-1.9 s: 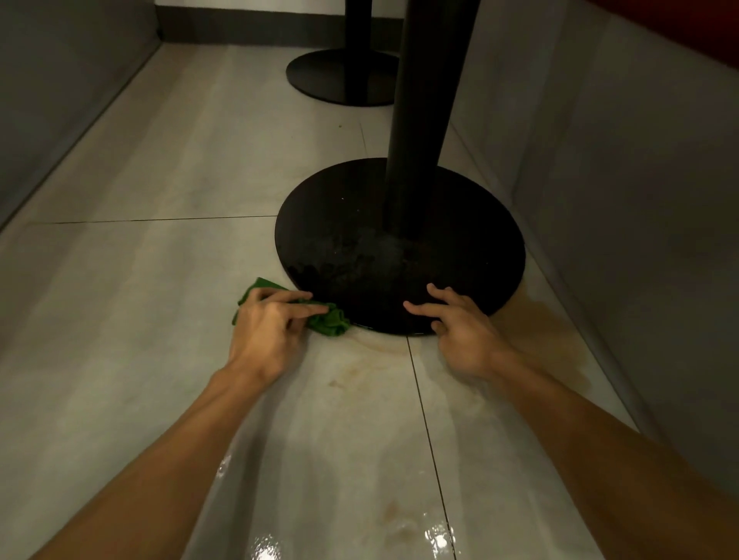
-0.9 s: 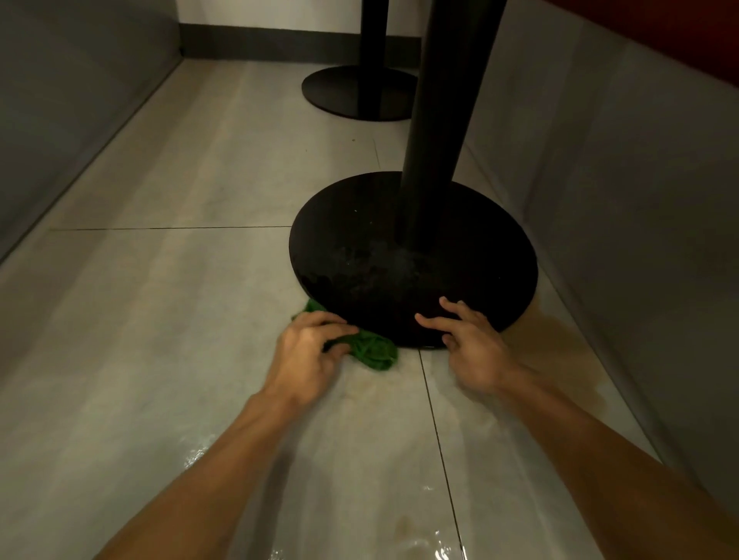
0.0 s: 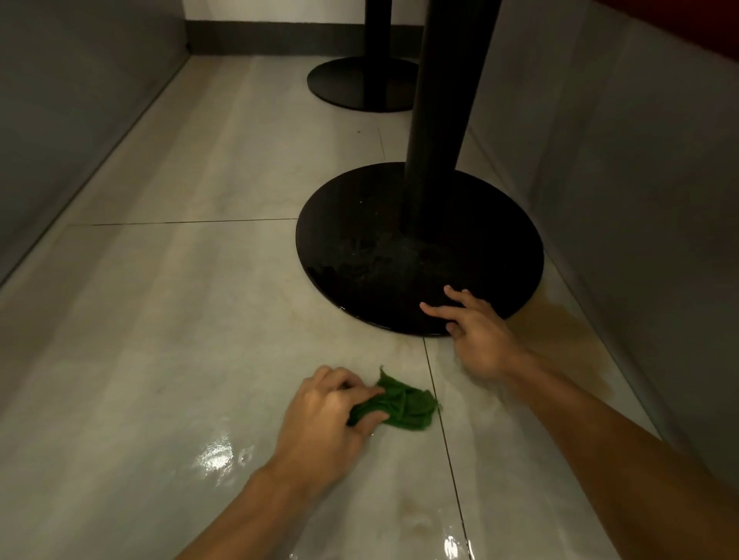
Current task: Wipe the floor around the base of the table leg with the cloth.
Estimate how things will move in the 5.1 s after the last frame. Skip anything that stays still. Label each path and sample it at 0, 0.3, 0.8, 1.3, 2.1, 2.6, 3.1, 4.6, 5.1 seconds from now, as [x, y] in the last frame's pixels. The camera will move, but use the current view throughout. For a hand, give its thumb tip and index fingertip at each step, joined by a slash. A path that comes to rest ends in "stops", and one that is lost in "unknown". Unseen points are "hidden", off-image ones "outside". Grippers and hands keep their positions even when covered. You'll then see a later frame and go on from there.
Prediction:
green cloth: [387, 404] [347, 325] [417, 437] [319, 346] [278, 476] [483, 518] [479, 523] [538, 309] [546, 268]
left hand: [385, 414]/[381, 390] [348, 329]/[345, 315] [425, 432]/[417, 424] [319, 350]/[316, 341] [282, 502]/[267, 493] [499, 537]/[480, 515] outside/[478, 508] [439, 307]/[433, 271] [439, 306]/[432, 271]
right hand: [453, 320]/[423, 299] [454, 322]/[423, 300] [451, 324]/[422, 302] [450, 359]/[435, 336] [460, 367]/[437, 347] [449, 398]/[429, 381] [497, 527]/[490, 512] [547, 337]/[542, 312] [536, 292]/[544, 284]

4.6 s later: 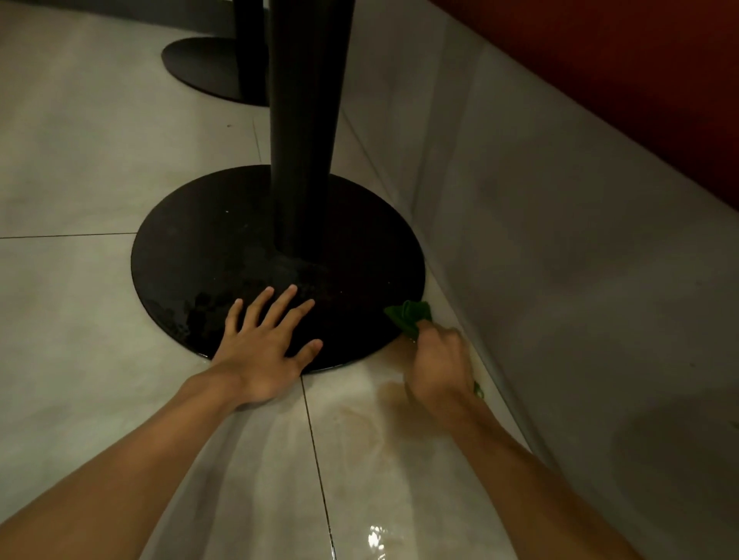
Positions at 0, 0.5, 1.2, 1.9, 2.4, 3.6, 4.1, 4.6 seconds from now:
green cloth: [419, 327] [425, 283] [386, 352] [405, 322] [408, 344] [438, 395] [421, 399] [444, 351]
right hand: [428, 355]/[423, 328] [417, 309]/[425, 299] [374, 420]/[389, 365] [389, 351]/[398, 329] [416, 350]/[416, 324] [472, 419]/[446, 384] [425, 430]/[409, 390] [456, 362]/[448, 341]

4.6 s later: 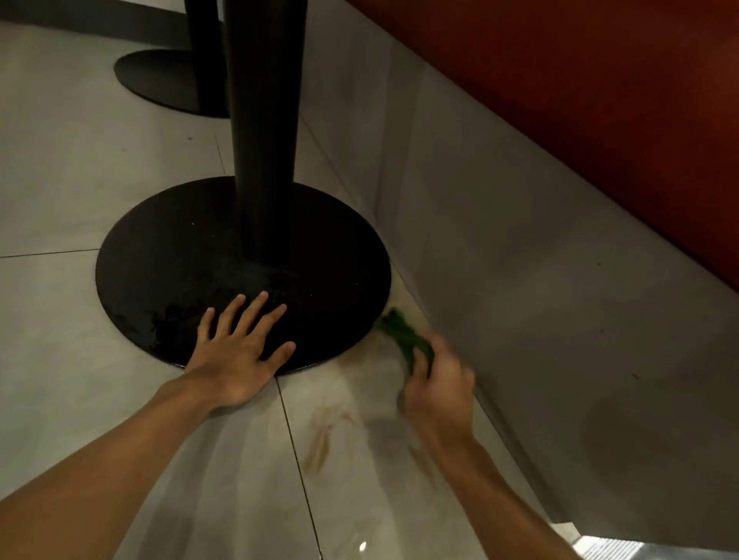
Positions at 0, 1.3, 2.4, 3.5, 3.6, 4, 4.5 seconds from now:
green cloth: [410, 342] [389, 289] [427, 384] [422, 399] [378, 434] [306, 490] [338, 378]
right hand: [421, 351]/[413, 333] [393, 304]/[396, 285] [445, 411]/[439, 376] [429, 429]/[424, 401] [385, 483]/[382, 440] [330, 517]/[320, 473] [344, 422]/[339, 380]

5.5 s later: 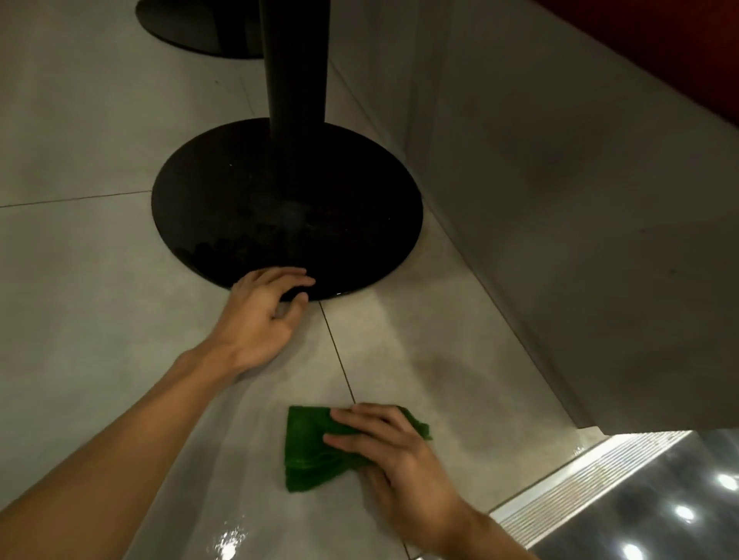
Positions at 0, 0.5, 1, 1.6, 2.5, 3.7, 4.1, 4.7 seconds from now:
green cloth: [335, 443] [331, 460] [343, 441] [202, 321] [245, 306] [292, 331] [269, 305] [241, 376]
left hand: [304, 292]/[317, 276] [342, 470]/[362, 394] [341, 448]/[352, 420] [221, 328]/[224, 300] [236, 319]/[248, 293] [297, 341]/[317, 322] [255, 308]/[272, 285] [244, 386]/[254, 351]
right hand: [350, 449]/[325, 433] [344, 468]/[304, 452] [367, 285]/[350, 273] [366, 275]/[346, 260] [366, 275]/[346, 260] [367, 276]/[347, 263] [352, 291]/[338, 272] [350, 301]/[336, 275]

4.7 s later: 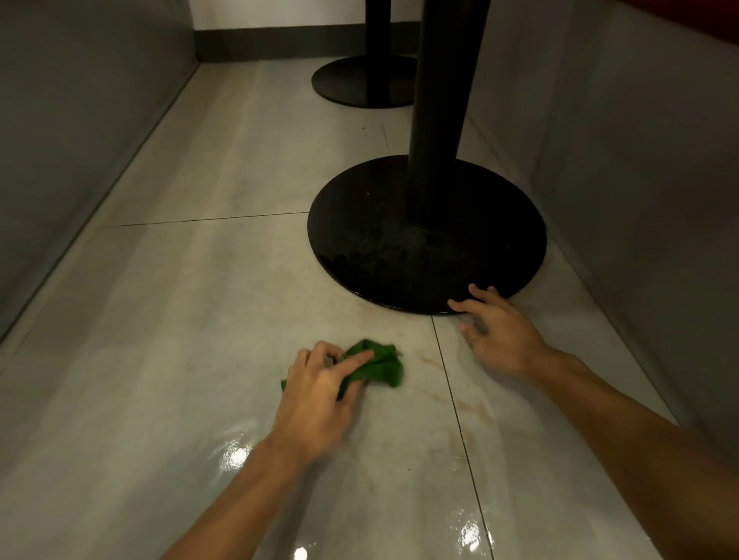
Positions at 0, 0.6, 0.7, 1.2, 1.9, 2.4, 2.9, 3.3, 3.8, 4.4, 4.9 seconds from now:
green cloth: [359, 368] [336, 413] [367, 446] [431, 441] [485, 473] [355, 459] [541, 554] outside [615, 556] [550, 498] outside
left hand: [361, 377]/[372, 350] [336, 437]/[333, 399] [373, 471]/[367, 428] [421, 432]/[428, 406] [492, 494]/[520, 475] [353, 486]/[366, 454] outside/[570, 535] outside outside/[646, 550] [426, 429]/[448, 416] [402, 414]/[425, 403]
right hand: [462, 321]/[449, 295] [499, 364]/[480, 341] [499, 366]/[480, 341] [542, 396]/[525, 378] [569, 418]/[543, 390] [567, 418]/[545, 390] [568, 420]/[544, 390] [569, 419]/[544, 392] [589, 396]/[569, 383] [576, 521]/[559, 479] outside

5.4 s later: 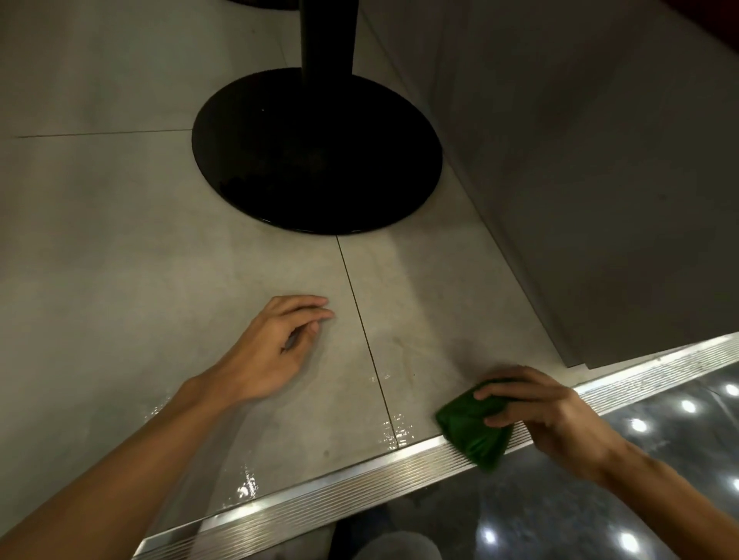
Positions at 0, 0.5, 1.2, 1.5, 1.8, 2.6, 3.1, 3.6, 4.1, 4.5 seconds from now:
green cloth: [482, 420] [386, 341] [537, 403] [478, 400] [462, 428] [477, 248] [437, 171] [409, 207] [414, 202] [409, 248]
left hand: [316, 324]/[333, 313] [327, 311]/[339, 300] [328, 307]/[343, 301] [329, 308]/[345, 301] [329, 310]/[344, 303] [349, 240]/[348, 216] [347, 228]/[341, 200] [349, 228]/[341, 200] [345, 225]/[341, 200] [337, 229]/[341, 203]
right hand: [505, 394]/[485, 417] [411, 346]/[380, 311] [578, 404]/[525, 388] [496, 414]/[469, 381] [475, 421]/[446, 418] [501, 264]/[488, 237] [441, 173]/[446, 161] [407, 205]/[415, 189] [418, 202]/[423, 188] [412, 232]/[414, 209]

